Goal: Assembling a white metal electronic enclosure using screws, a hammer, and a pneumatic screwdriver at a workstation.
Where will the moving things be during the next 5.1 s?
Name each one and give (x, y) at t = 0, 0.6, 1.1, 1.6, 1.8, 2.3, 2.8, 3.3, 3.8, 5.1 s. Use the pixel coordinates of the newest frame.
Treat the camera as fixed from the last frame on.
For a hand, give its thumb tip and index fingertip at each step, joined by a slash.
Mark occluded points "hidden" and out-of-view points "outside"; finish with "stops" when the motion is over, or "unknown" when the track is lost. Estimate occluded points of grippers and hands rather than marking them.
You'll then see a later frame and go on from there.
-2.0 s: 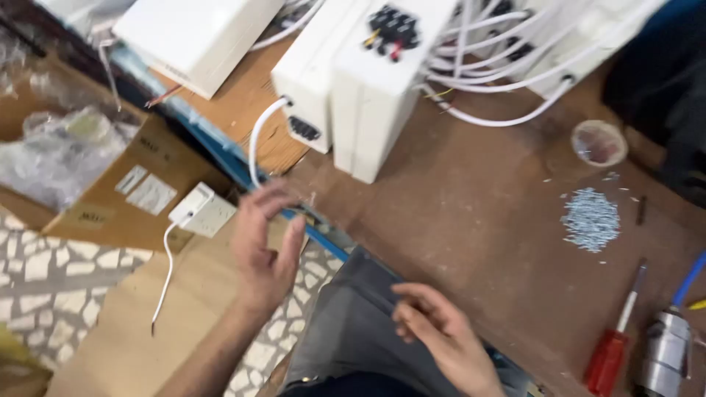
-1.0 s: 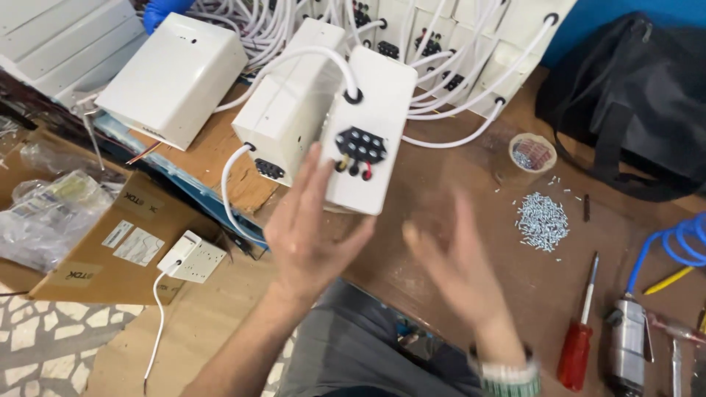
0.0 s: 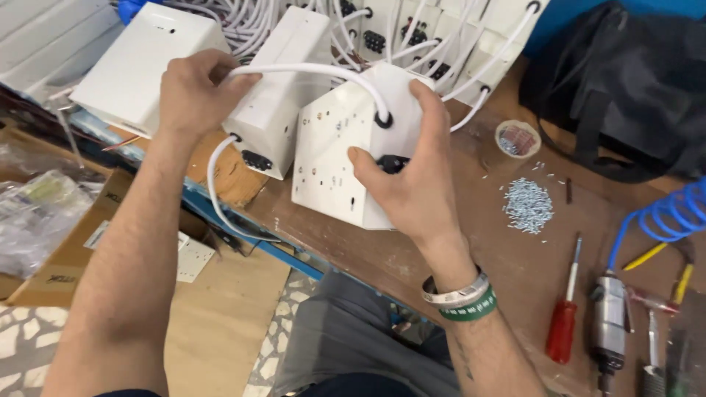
white metal enclosure with cable: (359, 149) (366, 201) (366, 220) (377, 218) (375, 218) (374, 220) (387, 227) (394, 248) (453, 240) (448, 241)
red-tipped hammer with black grip: (652, 347) (652, 347) (652, 347) (652, 347) (652, 347) (652, 347) (652, 347) (652, 347) (652, 347) (501, 161)
left hand: (250, 80)/(236, 71) (253, 143)/(230, 128) (180, 175)/(159, 143) (165, 162)/(146, 130) (151, 181)/(167, 167) (142, 124)/(137, 121) (105, 106)/(128, 124) (304, 211)/(300, 167) (407, 172)/(405, 171) (488, 243)/(471, 228)
right hand: (357, 156)/(413, 86) (382, 259)/(448, 175) (376, 295)/(442, 221) (404, 301)/(464, 218) (404, 299)/(460, 216) (412, 299)/(464, 216) (412, 300)/(467, 229) (428, 308)/(460, 255) (495, 324)/(525, 274) (537, 228)/(535, 163)

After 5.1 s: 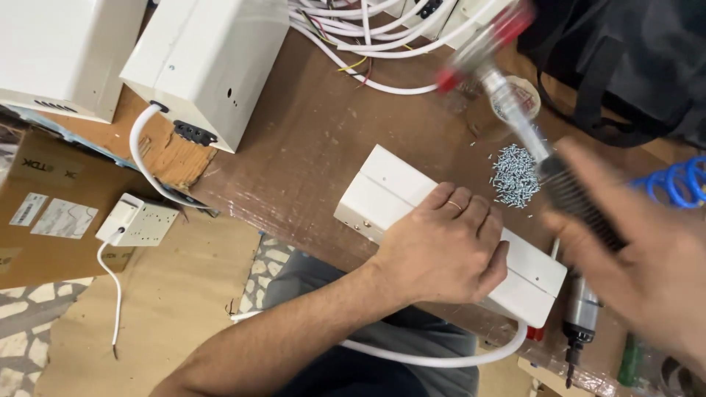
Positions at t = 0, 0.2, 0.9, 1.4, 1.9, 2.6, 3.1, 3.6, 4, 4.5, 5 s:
white metal enclosure with cable: (452, 235) (455, 239) (452, 231) (445, 230) (450, 233) (443, 229) (434, 225) (441, 227) (449, 228) (461, 244) (445, 205)
red-tipped hammer with black grip: (535, 143) (534, 143) (569, 160) (665, 267) (626, 253) (462, 67) (439, 88) (450, 105) (687, 140) (668, 317) outside
left hand: (504, 244)/(481, 220) (505, 246)/(485, 224) (502, 240)/(484, 217) (500, 255)/(496, 220) (507, 253)/(493, 231) (496, 225)/(448, 196) (495, 221)/(444, 197) (497, 222)/(445, 197) (500, 235)/(443, 195) (468, 295)/(492, 212) (495, 256)/(498, 171)
right hand: (567, 226)/(576, 142) (569, 232)/(569, 146) (586, 248)/(600, 161) (682, 286)/(672, 306) (648, 280)/(649, 308) (547, 122)/(480, 48) (531, 95)/(462, 61) (553, 113)/(483, 72) (663, 197)/(687, 130) (637, 351)/(666, 331) (597, 241)/(543, 197)

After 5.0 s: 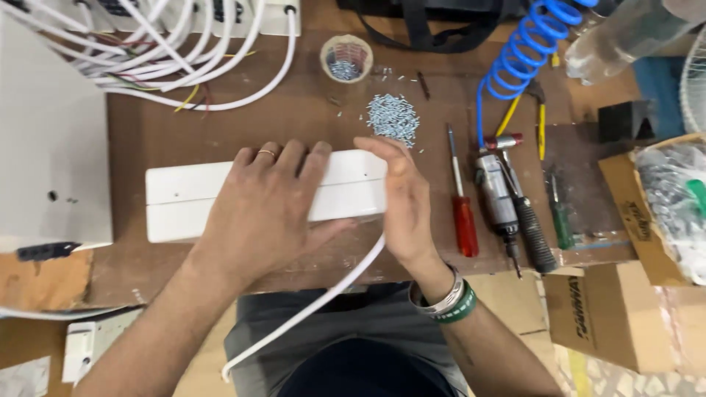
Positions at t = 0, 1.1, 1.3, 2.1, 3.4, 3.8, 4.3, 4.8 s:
white metal enclosure with cable: (270, 196) (266, 194) (265, 195) (263, 191) (262, 194) (257, 198) stops
silver pneumatic screwdriver: (496, 196) hidden hidden hidden hidden (493, 187) (512, 173) (508, 80)
left hand: (352, 216)/(312, 142) (359, 217)/(307, 142) (357, 216)/(306, 143) (353, 212)/(304, 143) (359, 213)/(299, 145) (376, 214)/(312, 150) (373, 209)/(311, 147) (361, 212)/(305, 148)
right hand: (396, 164)/(357, 145) (369, 171)/(363, 166) (367, 174)/(359, 168) (362, 171)/(356, 164) (387, 168)/(381, 147) (483, 197)/(515, 189) (517, 168)/(508, 162) (460, 65)/(456, 43)

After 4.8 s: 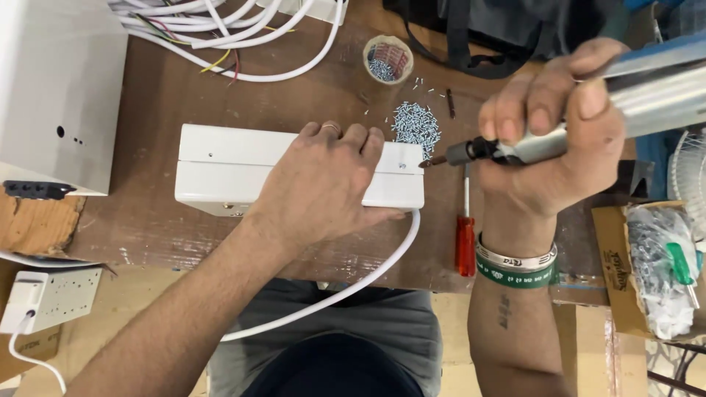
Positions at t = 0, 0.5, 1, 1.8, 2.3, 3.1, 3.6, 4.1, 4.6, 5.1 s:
silver pneumatic screwdriver: (607, 116) (582, 100) (571, 99) (562, 87) (577, 96) (532, 81) (596, 83) (488, 193) stops
right hand: (592, 93)/(588, 72) (516, 90)/(523, 60) (468, 149)/(455, 97) (461, 76)/(505, 38) (479, 95)/(497, 58) (420, 106)/(447, 82) (555, 67)/(562, 34) (476, 206)/(503, 193) (432, 156)/(434, 144) (439, 172)/(442, 164)

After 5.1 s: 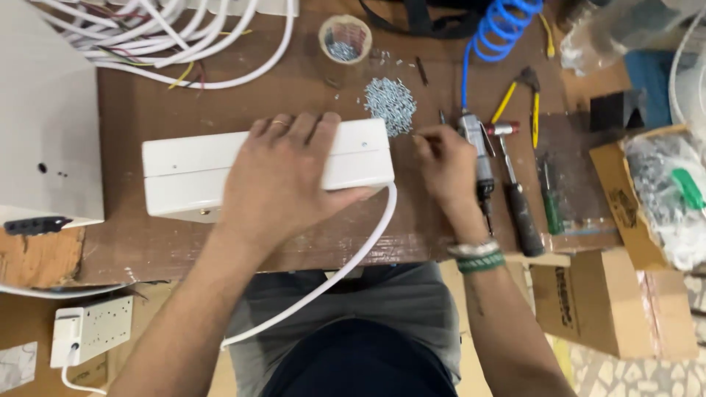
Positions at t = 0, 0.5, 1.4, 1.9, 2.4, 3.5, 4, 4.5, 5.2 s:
white metal enclosure with cable: (268, 170) (303, 168) (306, 164) (307, 165) (308, 166) (305, 163) (298, 160) (277, 169) (246, 181)
small silver screw: (413, 135) (506, 247) (506, 246) (507, 246) (508, 245) (499, 237) (501, 238) (412, 221) (179, 176)
left hand: (381, 188)/(322, 114) (286, 200)/(242, 133) (286, 203)/(243, 134) (287, 201)/(246, 133) (287, 201)/(247, 134) (292, 196)/(239, 131) (266, 200)/(231, 130) (263, 206)/(177, 140) (223, 193)/(160, 158)
right hand: (419, 144)/(420, 135) (513, 257)/(524, 248) (508, 254)/(521, 252) (507, 255)/(521, 253) (507, 256)/(515, 249) (498, 243)/(506, 238) (503, 245)/(504, 248) (373, 194)/(366, 172) (199, 182)/(177, 176)

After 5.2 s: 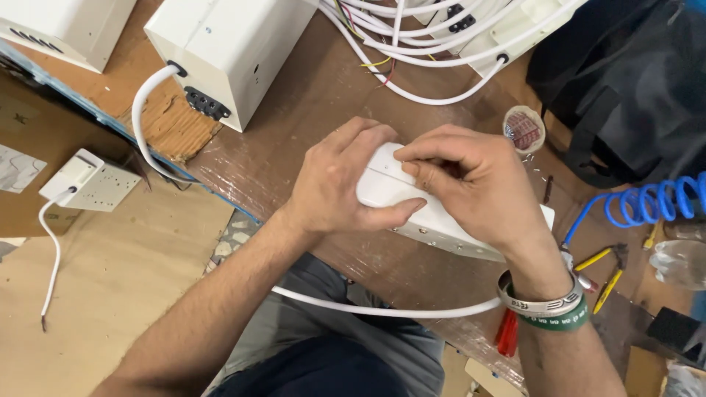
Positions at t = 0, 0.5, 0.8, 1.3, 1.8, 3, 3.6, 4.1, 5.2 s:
silver pneumatic screwdriver: (565, 259) hidden hidden hidden hidden (565, 281) (584, 275) (683, 128) (588, 67)
left hand: (417, 196)/(395, 136) (413, 190)/(394, 137) (409, 186)/(393, 137) (409, 185)/(394, 137) (385, 172)/(393, 135) (421, 231)/(404, 117) (409, 177)/(397, 133) (400, 171)/(395, 133) (393, 164)/(389, 127)
right hand: (409, 176)/(399, 159) (401, 172)/(391, 163) (399, 169)/(389, 156) (401, 169)/(392, 160) (389, 173)/(389, 149) (538, 289)/(580, 292) (598, 273)/(586, 277) (633, 106)/(677, 62) (480, 71)/(505, 25)

